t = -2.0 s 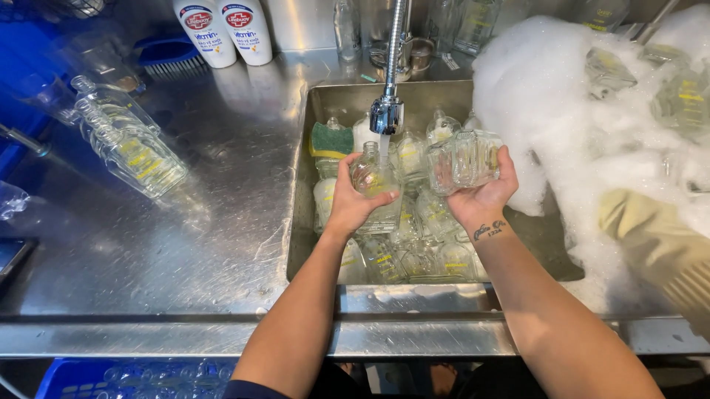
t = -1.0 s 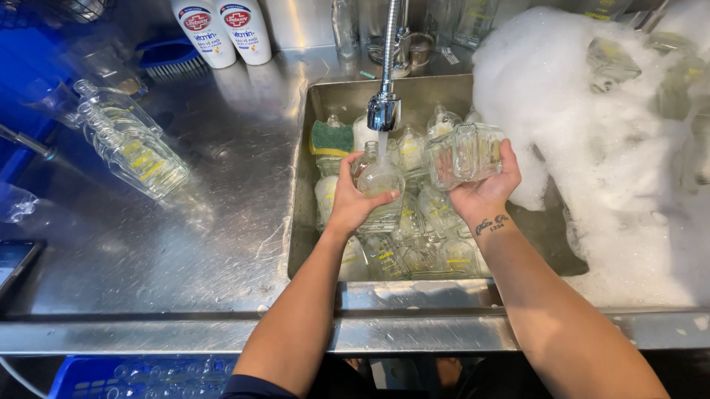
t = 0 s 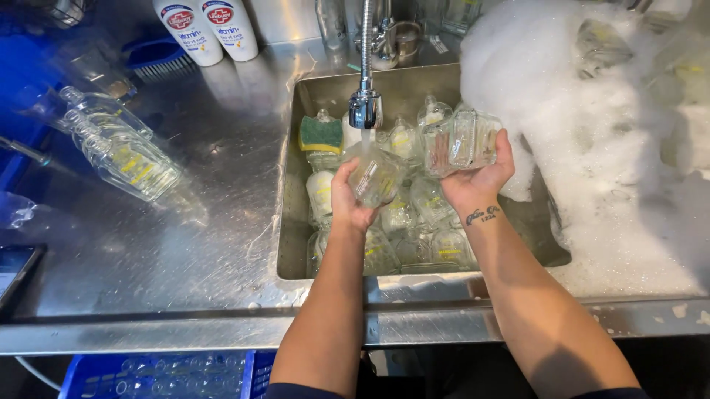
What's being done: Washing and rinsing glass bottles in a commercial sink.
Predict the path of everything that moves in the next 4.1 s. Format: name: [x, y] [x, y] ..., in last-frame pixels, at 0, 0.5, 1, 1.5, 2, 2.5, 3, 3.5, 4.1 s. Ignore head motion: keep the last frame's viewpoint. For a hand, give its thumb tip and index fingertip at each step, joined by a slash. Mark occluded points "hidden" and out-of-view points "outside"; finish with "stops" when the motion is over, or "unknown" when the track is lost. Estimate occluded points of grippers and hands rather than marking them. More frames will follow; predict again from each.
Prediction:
clear glass bottle with yellow lettering: [375, 175] [368, 174] [380, 157] [383, 190] [331, 221] [321, 208] [316, 214] [310, 217] [313, 204]
left hand: [353, 157]/[364, 152] [341, 152]/[369, 150] [376, 131]/[365, 117] [397, 185]/[397, 151] [350, 239]/[368, 214] [335, 227]/[336, 218] [332, 230]/[343, 220] [323, 235]/[337, 217] [333, 224]/[335, 213]

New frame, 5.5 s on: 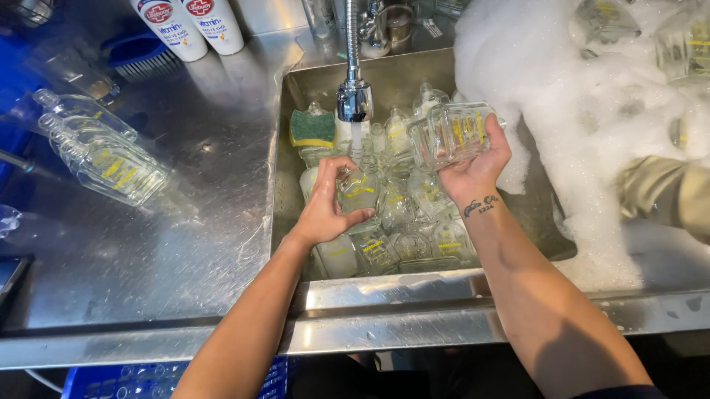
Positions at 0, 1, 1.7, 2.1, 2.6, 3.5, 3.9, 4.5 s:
clear glass flask bottles with yellow lettering: [451, 134] [448, 133] [441, 147] [438, 138] [433, 144] stops
right hand: [495, 116]/[458, 109] [485, 115]/[464, 108] [426, 134]/[474, 105] [416, 140]/[467, 99] [413, 142]/[458, 100] stops

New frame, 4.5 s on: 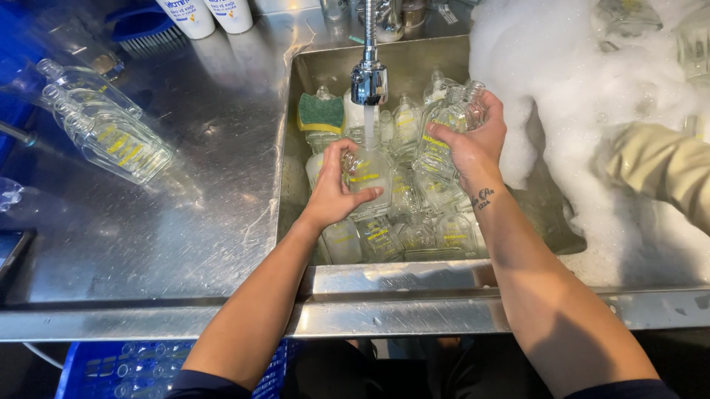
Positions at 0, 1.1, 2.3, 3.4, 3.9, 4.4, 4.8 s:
clear glass bottle with yellow lettering: [368, 178] [368, 179] [322, 173] [305, 131] [308, 128] [310, 123] [311, 123]
clear glass flask bottles with yellow lettering: [449, 131] [447, 134] [407, 166] [376, 165] [381, 174] stops
left hand: [380, 192]/[357, 147] [380, 192]/[357, 147] [327, 202]/[355, 140] [285, 158]/[355, 126] [278, 149]/[356, 124] [285, 155]/[358, 120] [282, 150]/[360, 117]
right hand: [430, 126]/[474, 90] [429, 127]/[471, 90] [393, 162]/[417, 108] [367, 193]/[371, 133] stops

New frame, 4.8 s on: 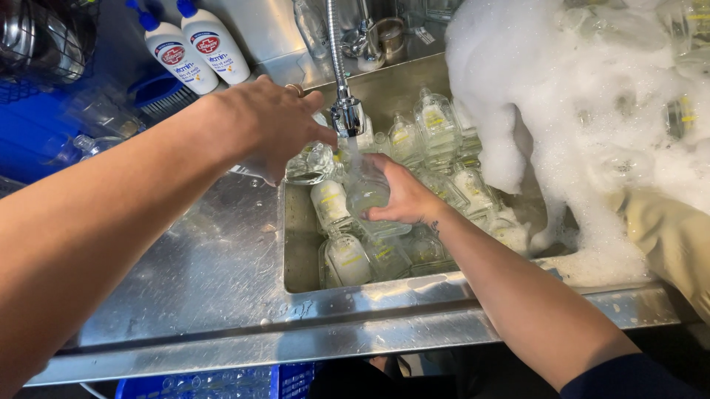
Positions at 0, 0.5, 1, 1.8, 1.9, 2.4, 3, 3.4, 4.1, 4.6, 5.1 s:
clear glass bottle with yellow lettering: [295, 162] [297, 159] [300, 158] [280, 168] [263, 179] [213, 223] [165, 230] [163, 223] stops
clear glass flask bottles with yellow lettering: [374, 197] [373, 196] [371, 193] [370, 196] [370, 193] [366, 202] [361, 195] [361, 189] [362, 179] stops
left hand: [271, 190]/[339, 149] [277, 181]/[343, 145] [282, 175]/[343, 142] [283, 202]/[334, 168] [278, 212]/[324, 176] [214, 249]/[228, 195] [182, 232]/[99, 220] [170, 215]/[104, 224] [378, 208]/[363, 163] [379, 208]/[363, 162] [378, 199]/[359, 169]
right hand: [364, 216]/[361, 157] [361, 215]/[362, 154] [360, 214]/[359, 155] [357, 212]/[360, 154] [359, 211]/[361, 155] [353, 209]/[356, 162] [348, 202]/[352, 155] [351, 194]/[358, 145] [348, 188]/[363, 145] [348, 188]/[361, 145] [352, 176]/[365, 145]

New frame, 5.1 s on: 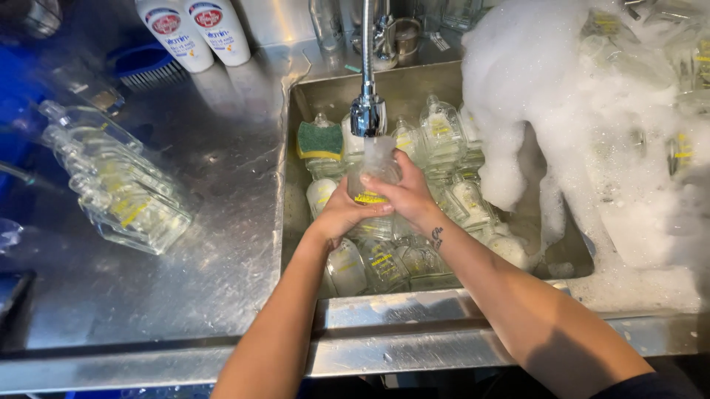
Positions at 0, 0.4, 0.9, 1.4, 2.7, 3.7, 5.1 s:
clear glass flask bottles with yellow lettering: [372, 186] [350, 179] [373, 178] [375, 169] [333, 162] [301, 181] [317, 148]
left hand: [385, 209]/[363, 174] [325, 162]/[326, 165] [333, 161]/[334, 169] [355, 162]/[329, 167] [349, 156]/[311, 121] [320, 172]/[298, 149] [347, 132]/[325, 128]
right hand: [360, 182]/[373, 150] [367, 150]/[354, 153] [372, 149]/[357, 155] [378, 148]/[365, 154] [407, 149]/[393, 167] [392, 163]/[390, 170] [343, 246]/[323, 220]

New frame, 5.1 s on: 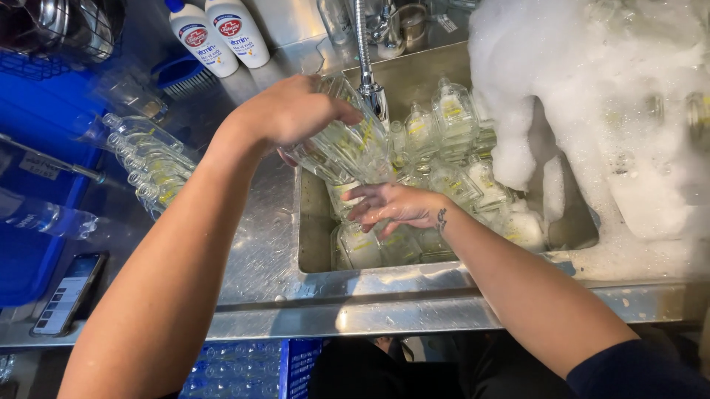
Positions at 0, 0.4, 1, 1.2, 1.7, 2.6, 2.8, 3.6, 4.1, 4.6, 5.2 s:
clear glass flask bottles with yellow lettering: [338, 135] [339, 163] [236, 220] [235, 234] [196, 223] [205, 216] stops
clear glass bottle with yellow lettering: hidden hidden [386, 195] [393, 198] [386, 198] [365, 180] [374, 183] [390, 189] [376, 182] [375, 184] [384, 188]
green and yellow sponge: [336, 127] [336, 127] [336, 127] [336, 127] [336, 127] [346, 133] [381, 118] [445, 145] [409, 151] [395, 156] [398, 160]
left hand: [355, 116]/[339, 114] [312, 158]/[318, 152] [221, 243]/[221, 232] [229, 248]/[219, 231] [215, 236]/[173, 228] [382, 203]/[349, 161] [390, 207]/[361, 164] [400, 216]/[378, 170] [392, 209]/[366, 166] [390, 208]/[359, 164] [392, 217]/[371, 170]
right hand: [363, 223]/[346, 201] [353, 190]/[333, 173] [379, 193]/[376, 180] [388, 200]/[379, 179] [380, 202]/[383, 185] [358, 151]/[353, 128] [390, 138]/[389, 108] [441, 130]/[440, 132] [392, 159]/[387, 128] [377, 163]/[376, 154] [376, 165]/[369, 158]

